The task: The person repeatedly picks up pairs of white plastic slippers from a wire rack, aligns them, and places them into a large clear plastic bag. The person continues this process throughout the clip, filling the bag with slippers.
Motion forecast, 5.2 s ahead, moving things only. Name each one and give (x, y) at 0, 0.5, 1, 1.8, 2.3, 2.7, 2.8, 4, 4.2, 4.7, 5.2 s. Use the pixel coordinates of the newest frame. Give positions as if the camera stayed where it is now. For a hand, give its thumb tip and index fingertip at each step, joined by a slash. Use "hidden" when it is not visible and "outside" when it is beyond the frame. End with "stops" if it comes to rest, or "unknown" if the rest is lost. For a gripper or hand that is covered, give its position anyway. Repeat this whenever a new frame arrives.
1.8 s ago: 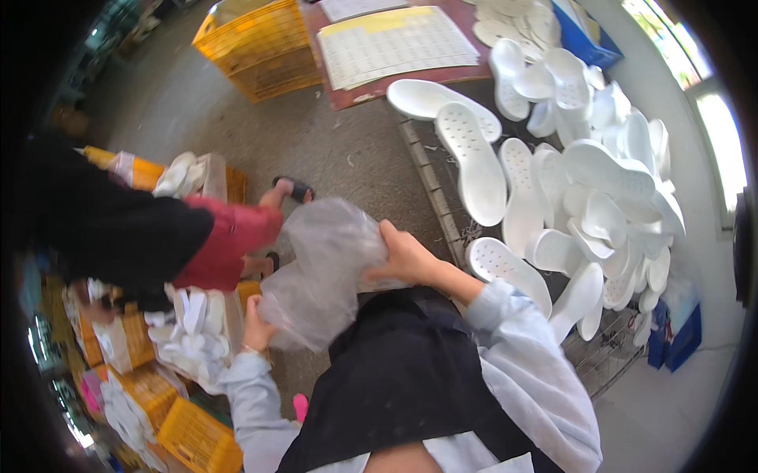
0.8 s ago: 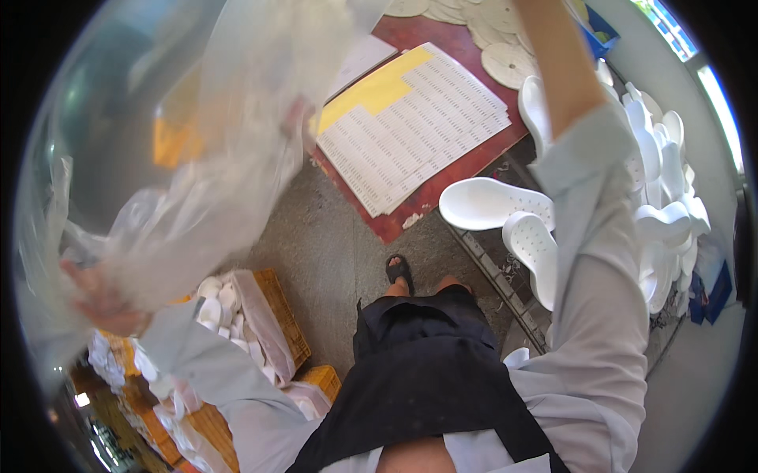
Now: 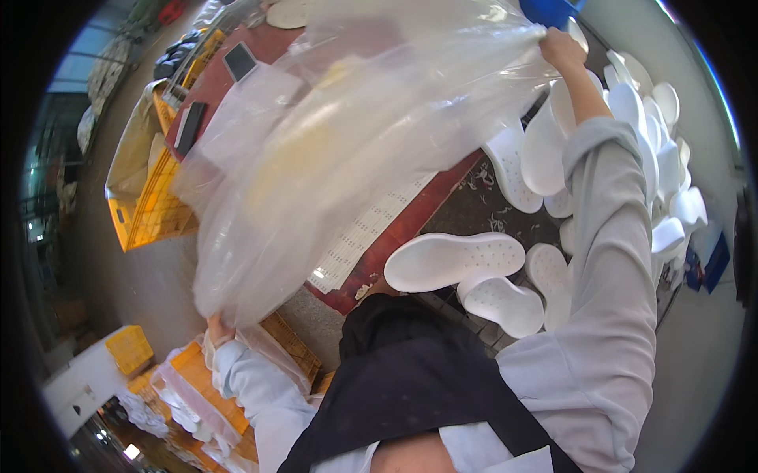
large clear plastic bag: (343, 148) (346, 122) stops
white plastic slipper: (454, 259) (448, 263) (510, 224) hidden hidden (517, 235) (517, 237) hidden hidden hidden hidden
white plastic slipper: (598, 160) (598, 160) (594, 159) hidden hidden (459, 246) (459, 247) (572, 272) (573, 281) (558, 268) (561, 272)
white plastic slipper: hidden (650, 242) (650, 242) (646, 239) (640, 250) (639, 250) (638, 250) (607, 266) (614, 273) (597, 274) (594, 272)
left hand: (228, 309)/(223, 301) (271, 257)/(266, 235) (481, 220)/(491, 209) unknown
right hand: (544, 39)/(548, 39) (455, 261)/(447, 238) (608, 176)/(628, 172) (599, 256)/(615, 253) (615, 285)/(627, 284) (617, 288)/(630, 286) (618, 289)/(632, 286) (575, 361)/(586, 362) (573, 365)/(582, 367) (557, 359)/(565, 360) (553, 355)/(563, 358)

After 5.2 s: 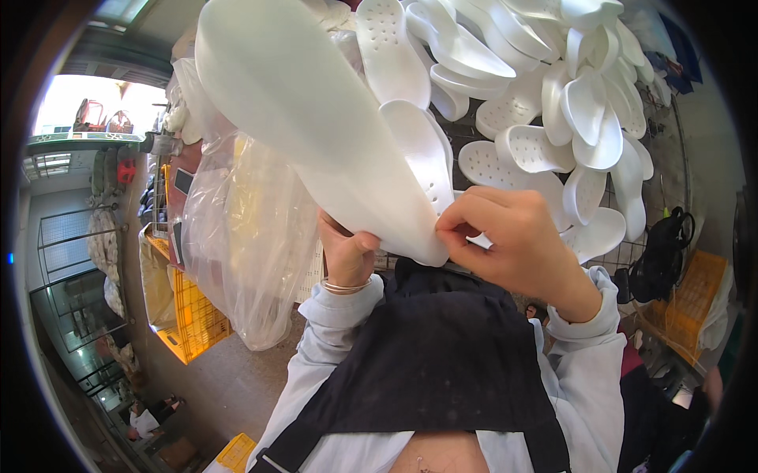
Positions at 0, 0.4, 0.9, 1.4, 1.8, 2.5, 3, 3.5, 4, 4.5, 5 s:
large clear plastic bag: (246, 231) (246, 231) (246, 231) (246, 231) (246, 231) (246, 231) (246, 231) (246, 231) (246, 231) (246, 231) (191, 191)
white plastic slipper: hidden hidden (436, 157) (418, 193) (424, 220) (413, 228) (387, 241) (337, 234) (296, 228) (291, 223) (289, 252)
white plastic slipper: (419, 154) (425, 151) (411, 184) (378, 186) (398, 218) (393, 236) (372, 255) (339, 235) (312, 218) (300, 206) (296, 233)
white plastic slipper: (322, 130) (356, 133) (508, 110) stops
white plastic slipper: (585, 106) (585, 106) (593, 106) (595, 96) (383, 211) (369, 223) (332, 256) (241, 191) (320, 208) (291, 191) (282, 214)
white plastic slipper: (535, 149) (535, 149) (535, 149) (535, 149) (572, 202) (537, 215) (544, 208) stops
white plastic slipper: (392, 51) (392, 51) (392, 51) (392, 51) (392, 51) (392, 51) (388, 56) (310, 182) (327, 190) (298, 172) (281, 196)
left hand: (366, 240)/(355, 179) (377, 214)/(380, 173) (409, 180)/(407, 176) (361, 172)/(386, 180) (343, 192)/(382, 179) (318, 214)/(359, 187) (294, 256)/(323, 219) (231, 201)/(252, 198) (283, 210)/(288, 217) (318, 255)/(304, 232) (215, 209)/(212, 200)
right hand: (452, 233)/(461, 228) (460, 213)/(459, 199) (564, 143)/(579, 129) (653, 175)/(653, 157) (547, 229)/(564, 203) (517, 235)/(524, 219) (399, 119)/(421, 91) (342, 126)/(329, 112) (306, 198)/(324, 199) (327, 222)/(343, 184) (360, 259)/(337, 204)

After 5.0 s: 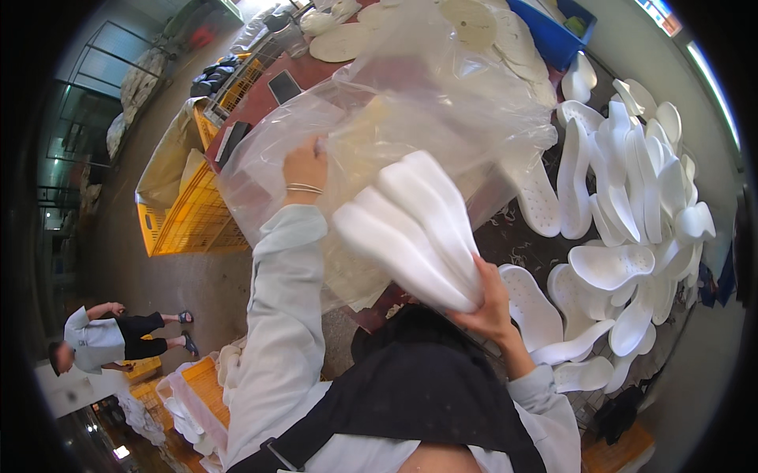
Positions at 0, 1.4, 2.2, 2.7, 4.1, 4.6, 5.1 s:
large clear plastic bag: (379, 136) (360, 161) (370, 195) (382, 173) (393, 180) stops
white plastic slipper: (529, 305) (529, 305) (529, 305) (529, 305) (529, 305) (525, 301) (484, 297)
white plastic slipper: (532, 187) (532, 187) (532, 187) (532, 187) (527, 170) (493, 214) (500, 302)
left hand: (320, 147)/(321, 135) (353, 202)/(350, 190) (344, 178)/(341, 167) (393, 212)/(393, 196) (451, 229)/(464, 206) (487, 220)/(484, 214) (466, 254)/(467, 272)
right hand: (450, 306)/(470, 250) (403, 151)/(416, 119) (412, 157)/(426, 122) (424, 163)/(442, 126) (511, 204)/(522, 185) (511, 319)/(542, 286) (561, 361)/(578, 382)

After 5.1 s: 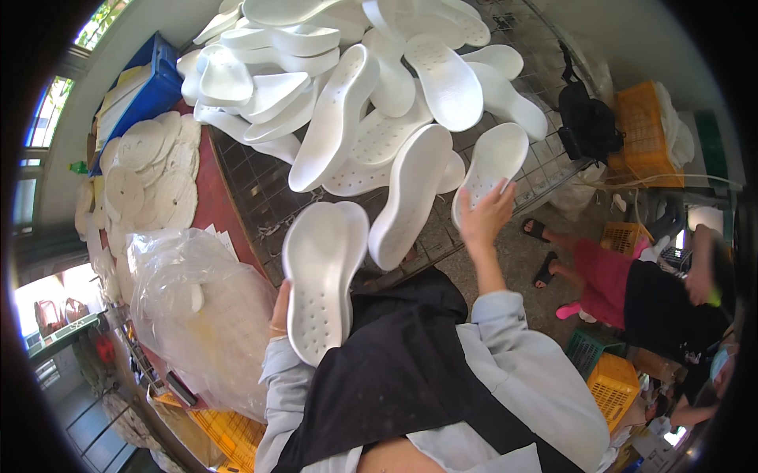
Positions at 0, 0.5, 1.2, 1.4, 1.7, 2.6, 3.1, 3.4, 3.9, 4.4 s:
white plastic slipper: (317, 281) (324, 301) hidden hidden hidden (238, 352) (215, 338) hidden hidden hidden
white plastic slipper: (411, 195) (411, 195) (411, 195) (400, 217) (407, 197) (253, 302) (243, 294) stops
white plastic slipper: (353, 248) (317, 313) hidden hidden hidden (234, 363) (224, 354) hidden hidden hidden
white plastic slipper: (489, 175) (355, 258) (289, 307) (295, 298) (278, 310) (237, 338) (209, 326) hidden hidden hidden
left hand: (279, 279)/(307, 274) (305, 259)/(334, 247) (292, 300)/(298, 277) (285, 297)/(295, 273) unknown
right hand: (456, 196)/(498, 181) (385, 276)/(391, 238) (331, 366)/(328, 355) (409, 204)/(416, 196) (429, 237)/(435, 216) (231, 312)/(227, 290) (265, 342)/(223, 297) (264, 346)/(226, 296) stops

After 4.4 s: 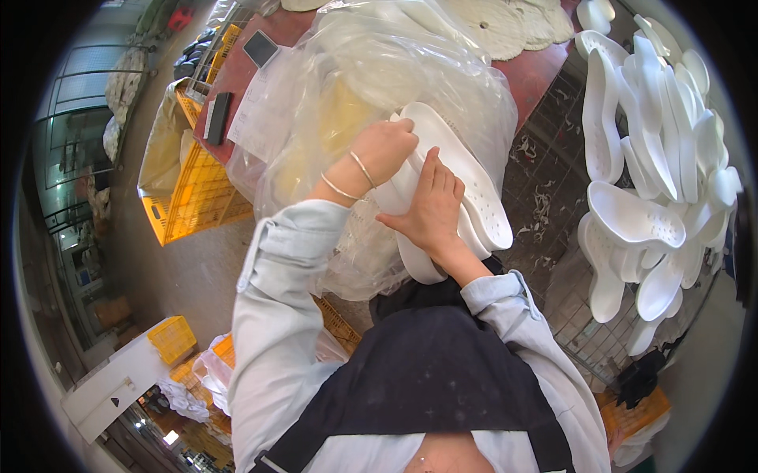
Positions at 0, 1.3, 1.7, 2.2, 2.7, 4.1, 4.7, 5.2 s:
large clear plastic bag: (373, 124) (373, 124) (373, 124) (353, 132) (319, 122) (366, 102) stops
white plastic slipper: (636, 215) (636, 215) (636, 215) (636, 215) (636, 215) (636, 215) (560, 200) (550, 166)
white plastic slipper: (464, 173) (466, 172) (473, 179) (416, 182) hidden hidden hidden hidden
white plastic slipper: hidden hidden (421, 239) (401, 223) hidden hidden hidden hidden
white plastic slipper: hidden hidden hidden hidden hidden (582, 107) (559, 103) (559, 103)
white plastic slipper: hidden hidden hidden hidden hidden hidden (673, 239) (688, 252)
left hand: (404, 149)/(403, 150) (411, 133)/(413, 131) (434, 122)/(429, 119) (292, 135)/(283, 117) (318, 208)/(324, 170) (511, 194)/(512, 180) (546, 215)/(554, 201) (605, 257)/(597, 233)
right hand: (385, 215)/(434, 151) (389, 212)/(441, 148) (403, 206)/(447, 141) (403, 209)/(415, 143) (362, 121)/(376, 91) (594, 150)/(594, 147) (628, 256)/(655, 253) (693, 264)/(701, 257)

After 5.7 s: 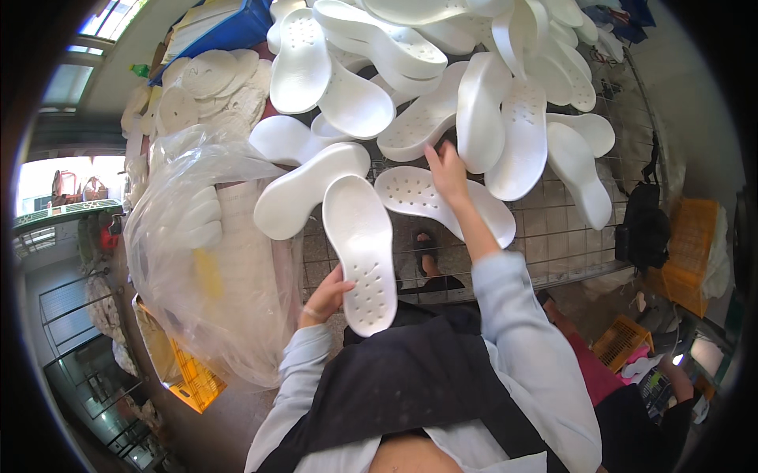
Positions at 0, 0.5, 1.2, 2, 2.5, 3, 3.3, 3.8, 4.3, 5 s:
white plastic slipper: (420, 118) (372, 252) (394, 198) (223, 315) (226, 314) (230, 313) (226, 317) (219, 323) (211, 332) (228, 314)
white plastic slipper: (361, 254) (414, 227) (350, 189) (220, 324) (231, 326) (241, 327) (238, 331) (231, 339) (222, 348) (243, 329)
white plastic slipper: (586, 132) (586, 132) (592, 119) (277, 308) (256, 297) (235, 285) (232, 287) (225, 290) (217, 294) (232, 290)
white plastic slipper: hidden hidden hidden (252, 243) (229, 304) (245, 264) (242, 263) (236, 262) (228, 261) (241, 267)
left hand: (354, 288)/(361, 260) (351, 244)/(372, 243) (378, 209)/(368, 193) (259, 318)/(260, 312) (243, 355)/(246, 336) (268, 329)/(269, 321) (240, 331)/(239, 324) (267, 324)/(253, 320) (231, 333)/(238, 306) (217, 323)/(197, 336)
right hand: (429, 153)/(437, 148) (527, 183)/(558, 164) (590, 140)/(582, 135) (317, 295)/(308, 263) (296, 303)/(267, 299) (294, 325)/(255, 286) (271, 291)/(264, 260) (288, 262)/(277, 255) (298, 335)/(251, 321) (298, 314)/(263, 288)

